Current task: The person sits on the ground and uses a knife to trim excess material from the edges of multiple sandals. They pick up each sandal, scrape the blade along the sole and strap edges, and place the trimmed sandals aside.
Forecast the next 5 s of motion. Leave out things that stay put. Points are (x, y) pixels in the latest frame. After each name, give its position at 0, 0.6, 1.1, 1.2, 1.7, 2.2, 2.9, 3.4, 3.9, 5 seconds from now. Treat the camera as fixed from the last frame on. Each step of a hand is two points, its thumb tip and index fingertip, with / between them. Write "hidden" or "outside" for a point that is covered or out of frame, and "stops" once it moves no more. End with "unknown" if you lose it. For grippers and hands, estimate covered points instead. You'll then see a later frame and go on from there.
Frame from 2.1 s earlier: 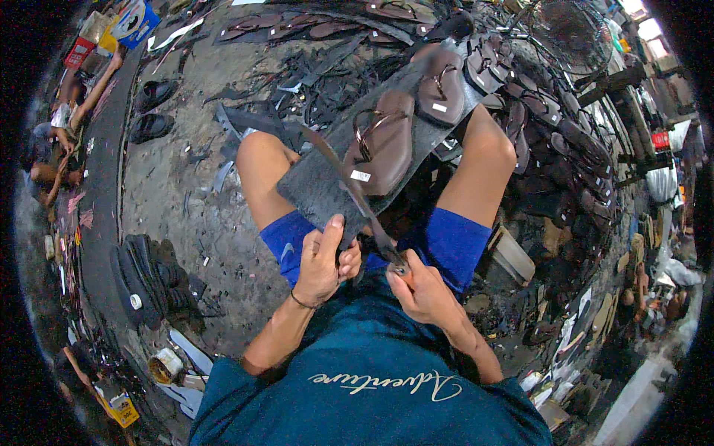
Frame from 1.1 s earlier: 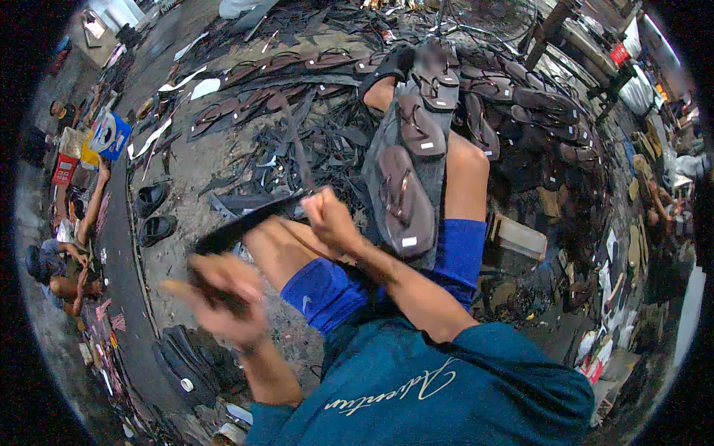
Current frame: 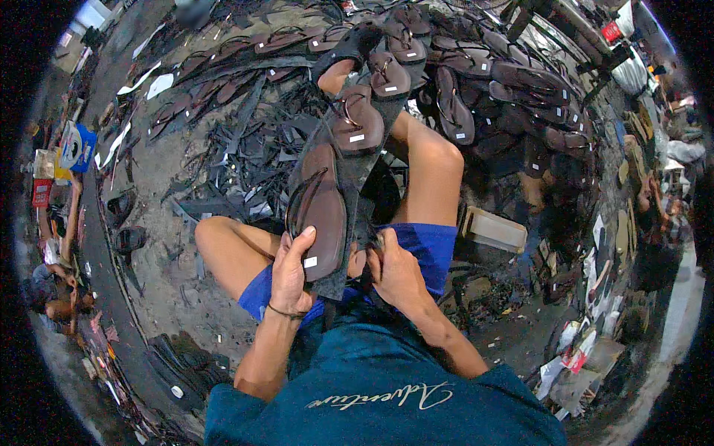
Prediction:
long knife with orange handle: (368, 223) (363, 199) (290, 191) (301, 201) (320, 306) (312, 310) (275, 216) (296, 207) (316, 200) (284, 278)
brown flip-flop sandal: (317, 214) (315, 229) (300, 275) (303, 279) (265, 349) (286, 353) (261, 283) (266, 253) (258, 233) (255, 263)
brown flip-flop sandal: (358, 120) (382, 132) stops
long rubber sheet with attached sandals: (368, 117) (397, 96) stops
triangular gray rubber offcut: hidden hidden hidden hidden (246, 227) (310, 246) (363, 235) (361, 279) (420, 235) (420, 235)
left hand: (310, 230)/(316, 220) (307, 249)/(308, 235) (289, 235)/(270, 214) (286, 235)/(269, 210) (245, 309)/(239, 270) (283, 336)/(279, 318) (281, 302)/(303, 286) (276, 260)/(291, 245) (289, 253)/(299, 245) (255, 277)/(274, 264)
right hand: (370, 252)/(383, 242) (330, 180)/(334, 178) (285, 212)/(316, 210) (294, 219)/(315, 208) (387, 331)/(382, 313) (390, 331)/(384, 306) (340, 289)/(345, 268) (357, 291)/(346, 267) (324, 277)/(332, 261) (331, 306)/(331, 287)

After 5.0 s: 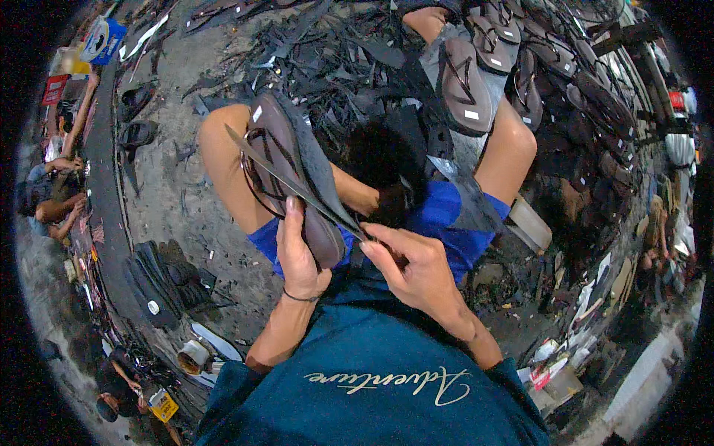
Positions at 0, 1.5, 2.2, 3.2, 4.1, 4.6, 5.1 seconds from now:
long knife with orange handle: (321, 206) (319, 262) (339, 115) (411, 183) (454, 129) (403, 238) (374, 236)
brown flip-flop sandal: (288, 181) (278, 267) (240, 217) (300, 197) (312, 151) (308, 175) (300, 203)
left hand: (283, 198)/(308, 186) (215, 184)/(227, 169) (246, 202)/(242, 142) (285, 354)/(297, 301) (305, 150)/(335, 141) (293, 161)/(321, 149) (308, 213)/(315, 193)
right hand: (370, 253)/(373, 231) (387, 302)/(386, 277) (388, 186)/(387, 154) (387, 228)/(382, 173) (464, 217)/(470, 194) (441, 307)/(449, 288) (404, 279)/(410, 257)

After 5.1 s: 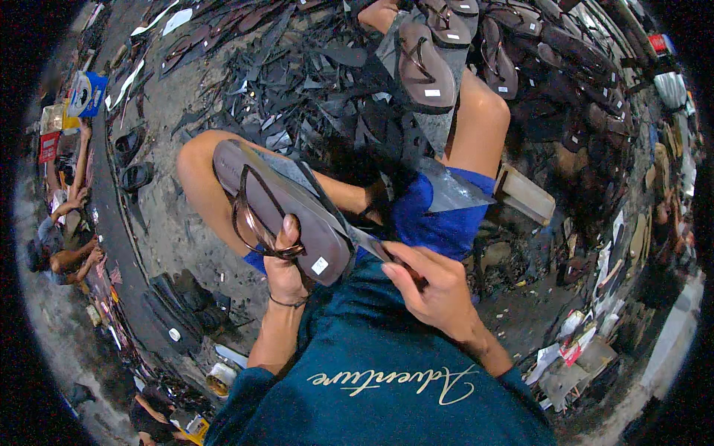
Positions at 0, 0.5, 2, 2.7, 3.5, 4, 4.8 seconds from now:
long knife with orange handle: (351, 232) (322, 223) (553, 145) (415, 136) (365, 81) (324, 42) (348, 102)
brown flip-flop sandal: (425, 67) (425, 67) (421, 63) (365, 128) (366, 134) (297, 188) (214, 257)
long rubber sheet with attached sandals: (437, 42) (437, 42) (436, 28) (432, 52) (442, 51) (429, 47) (429, 47)
left hand: (288, 220)/(295, 201) (274, 235)/(290, 220) (425, 74)/(424, 79) (359, 159)/(367, 155) (355, 160)/(368, 160) (320, 257)/(303, 224) (189, 177)/(200, 156)
right hand: (389, 270)/(391, 247) (370, 261)/(370, 239) (525, 167)/(519, 157) (410, 186)/(421, 182) (388, 109)/(388, 105) (311, 119)/(321, 129) (405, 196)/(410, 165)

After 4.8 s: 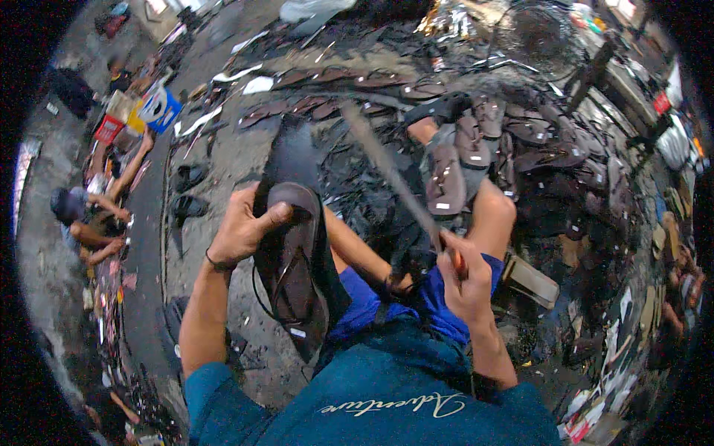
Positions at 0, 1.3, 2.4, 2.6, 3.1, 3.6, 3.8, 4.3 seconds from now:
long knife with orange handle: (404, 192) (381, 263) (413, 239) (448, 260) (387, 289) (363, 273) (359, 263) (367, 208)
brown flip-flop sandal: (296, 268) (324, 266) (354, 209) (347, 218) (335, 244) (330, 252) (327, 253) (337, 258)
triangular gray rubber offcut: (293, 151) (400, 238) (447, 274) hidden hidden hidden hidden hidden
left hand: (295, 209)/(296, 202) (365, 311)/(375, 298) (371, 220)/(374, 217) (349, 216)/(360, 212) (334, 251)/(347, 246) (326, 259)/(342, 253) (325, 262)/(340, 260) (341, 277)/(350, 273)
right hand: (434, 259)/(439, 238) (387, 272)/(395, 241) (403, 254)/(407, 243) (441, 280)/(449, 257) (420, 323)/(424, 305) (396, 308)/(399, 295) (386, 294)/(388, 280) (375, 255)/(371, 267)

